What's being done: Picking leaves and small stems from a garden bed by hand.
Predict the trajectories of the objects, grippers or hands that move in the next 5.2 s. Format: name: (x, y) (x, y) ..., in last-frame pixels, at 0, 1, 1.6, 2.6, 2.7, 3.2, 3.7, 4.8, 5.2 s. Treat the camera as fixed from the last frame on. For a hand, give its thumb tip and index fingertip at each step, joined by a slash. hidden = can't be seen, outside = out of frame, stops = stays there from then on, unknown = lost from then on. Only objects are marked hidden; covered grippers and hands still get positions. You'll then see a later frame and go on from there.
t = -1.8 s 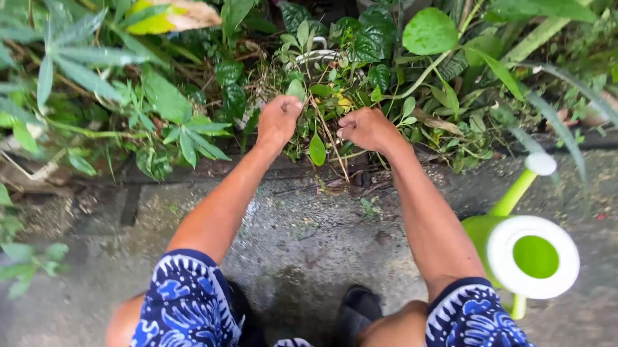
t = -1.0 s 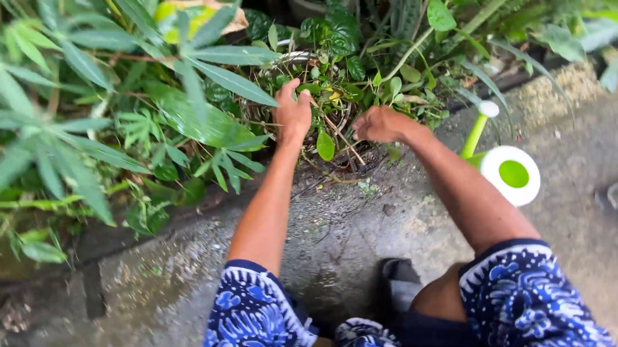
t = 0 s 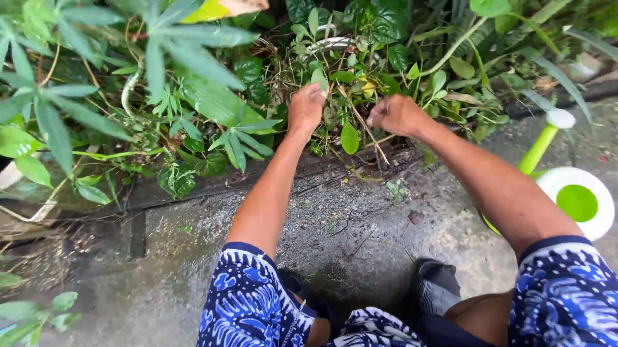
thin dry brown twig: (365, 125) (348, 132) (355, 107) (344, 203) stops
left hand: (322, 94)/(318, 85) (331, 89)/(323, 78) (338, 81)/(331, 65) (314, 133)/(312, 128) (311, 117)/(308, 110) (320, 114)/(318, 96) (321, 119)/(316, 98) (324, 92)/(315, 79) (326, 97)/(319, 87)
right hand: (373, 120)/(370, 118) (350, 127)/(353, 126) (358, 115)/(355, 119) (354, 149)/(350, 147) (351, 120)/(350, 125) (340, 119)/(340, 118) (346, 110)/(343, 107) (352, 105)/(350, 101) (358, 121)/(355, 118)

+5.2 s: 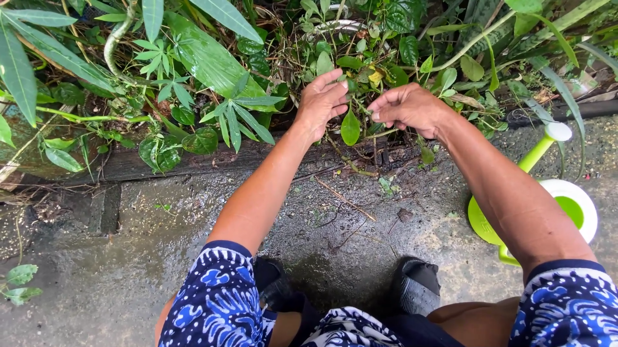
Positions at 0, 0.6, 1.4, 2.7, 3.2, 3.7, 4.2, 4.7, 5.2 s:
small green weed sprig: (355, 104) (350, 161) (331, 207) stops
pale green oval leaf: (324, 64) (324, 64) (324, 64) (326, 63) (338, 64) (349, 89) (350, 156) (348, 179) (346, 203)
left hand: (346, 84)/(340, 73) (333, 143)/(336, 137) (319, 88)/(317, 78) (325, 84)/(323, 74) (334, 86)/(336, 76) (339, 108)/(343, 99) (330, 174)/(345, 164) (325, 176)/(337, 167) (325, 103)/(330, 99)
right hand: (376, 115)/(373, 112) (374, 175)/(368, 171) (367, 86)/(360, 81) (335, 67)/(329, 60) (347, 66)/(341, 55) (361, 87)/(354, 77) (362, 159)/(354, 155) (359, 181)/(350, 178) (360, 150)/(350, 151)

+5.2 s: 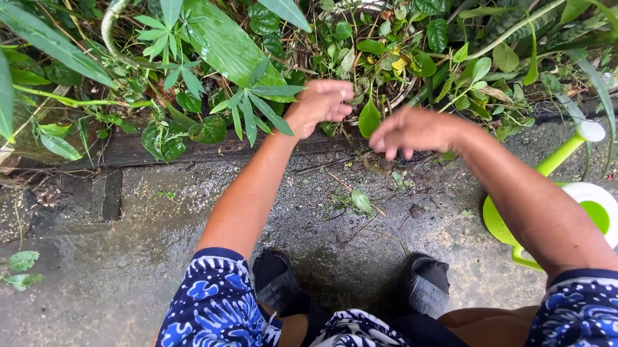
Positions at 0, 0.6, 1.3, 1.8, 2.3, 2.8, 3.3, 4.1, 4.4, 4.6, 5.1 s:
glossy green leaf: (372, 46) (372, 46) (372, 46) (372, 21) (376, 66) (366, 144) (359, 205) stops
left hand: (346, 93)/(351, 88) (340, 31)/(357, 47) (347, 24)/(363, 42) (346, 3)/(370, 24) (352, 49)/(374, 69) (351, 133)/(364, 149) (348, 154)/(349, 152) (367, 117)/(371, 106) (356, 113)/(359, 105) (358, 112)/(360, 105) (365, 59)/(361, 54)
right hand: (384, 146)/(372, 146) (370, 59)/(371, 61) (373, 72)/(368, 64) (381, 51)/(382, 30) (395, 99)/(383, 75) (382, 176)/(379, 158) (376, 232)/(374, 218) (389, 114)/(379, 108) (410, 97)/(401, 89) (413, 92)/(404, 81) (417, 75)/(409, 55)

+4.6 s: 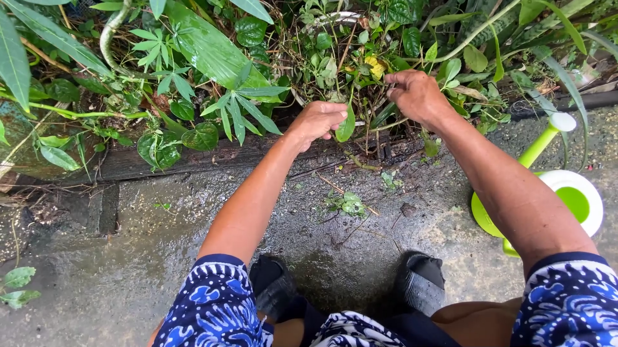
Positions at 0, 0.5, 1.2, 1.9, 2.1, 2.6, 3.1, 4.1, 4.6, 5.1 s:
yellow spotted leaf: (375, 67) (375, 67) (375, 67) (365, 71) (366, 74) (363, 121) (356, 190) (353, 209) stops
left hand: (343, 116)/(345, 110) (345, 67)/(342, 63) (353, 63)/(353, 53) (361, 69)/(362, 61) (362, 68)/(364, 62) (353, 115)/(354, 108) (349, 179)/(349, 175) (310, 102)/(307, 91) (308, 104)/(306, 96) (319, 108)/(321, 97)
right hand: (393, 94)/(383, 85) (396, 79)/(387, 62) (387, 53)/(383, 64) (375, 69)/(373, 65) (378, 71)/(376, 67) (377, 117)/(371, 117) (365, 187)/(361, 187) (358, 110)/(346, 106) (329, 112)/(318, 102) (337, 103)/(327, 92)

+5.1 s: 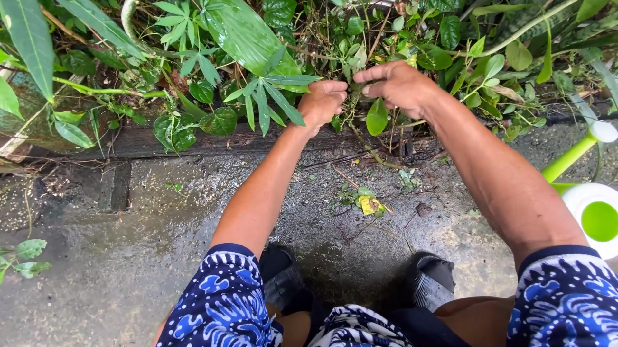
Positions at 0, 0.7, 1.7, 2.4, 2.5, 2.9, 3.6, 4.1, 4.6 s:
small leafy green stem: (354, 94) (383, 162) (377, 212) stops
wilted grey-green leaf: (358, 58) (358, 58) (358, 58) (358, 58) (358, 58) (360, 51) (401, 114) (394, 194) (383, 201)
left hand: (344, 98)/(346, 86) (364, 159)/(373, 153) (356, 69)/(353, 52) (350, 71)/(349, 50) (351, 71)/(349, 50) (350, 64)/(348, 43) (373, 103)/(373, 99) (377, 162)/(373, 157) (371, 61)/(371, 51)
right hand: (366, 94)/(355, 82) (405, 158)/(390, 152) (409, 48)/(400, 43) (370, 56)/(361, 35) (369, 57)/(360, 38) (375, 41)/(373, 44) (423, 107)/(416, 103) (415, 187)/(402, 182) (431, 65)/(420, 63)

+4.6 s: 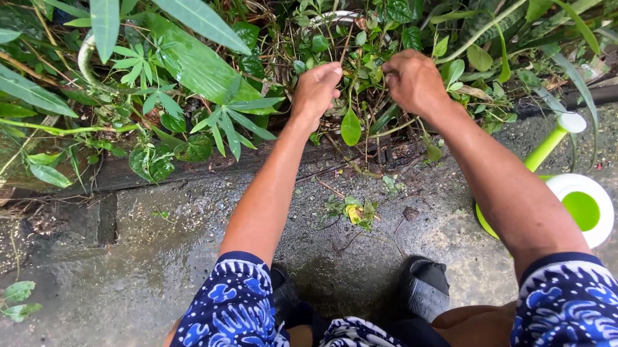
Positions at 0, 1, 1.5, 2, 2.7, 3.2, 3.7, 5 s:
left hand: (339, 74)/(339, 64) (342, 65)/(348, 72) (337, 55)/(342, 57) (343, 72)/(335, 58) (341, 78)/(337, 61) (348, 75)/(351, 45) (322, 56)/(312, 30) (367, 63)/(363, 26)
right hand: (398, 73)/(388, 71) (392, 69)/(385, 56) (386, 59)/(374, 42) (389, 95)/(383, 90) (395, 77)/(391, 74) (395, 64)/(391, 60) (418, 45)/(415, 38) (382, 78)/(375, 66)

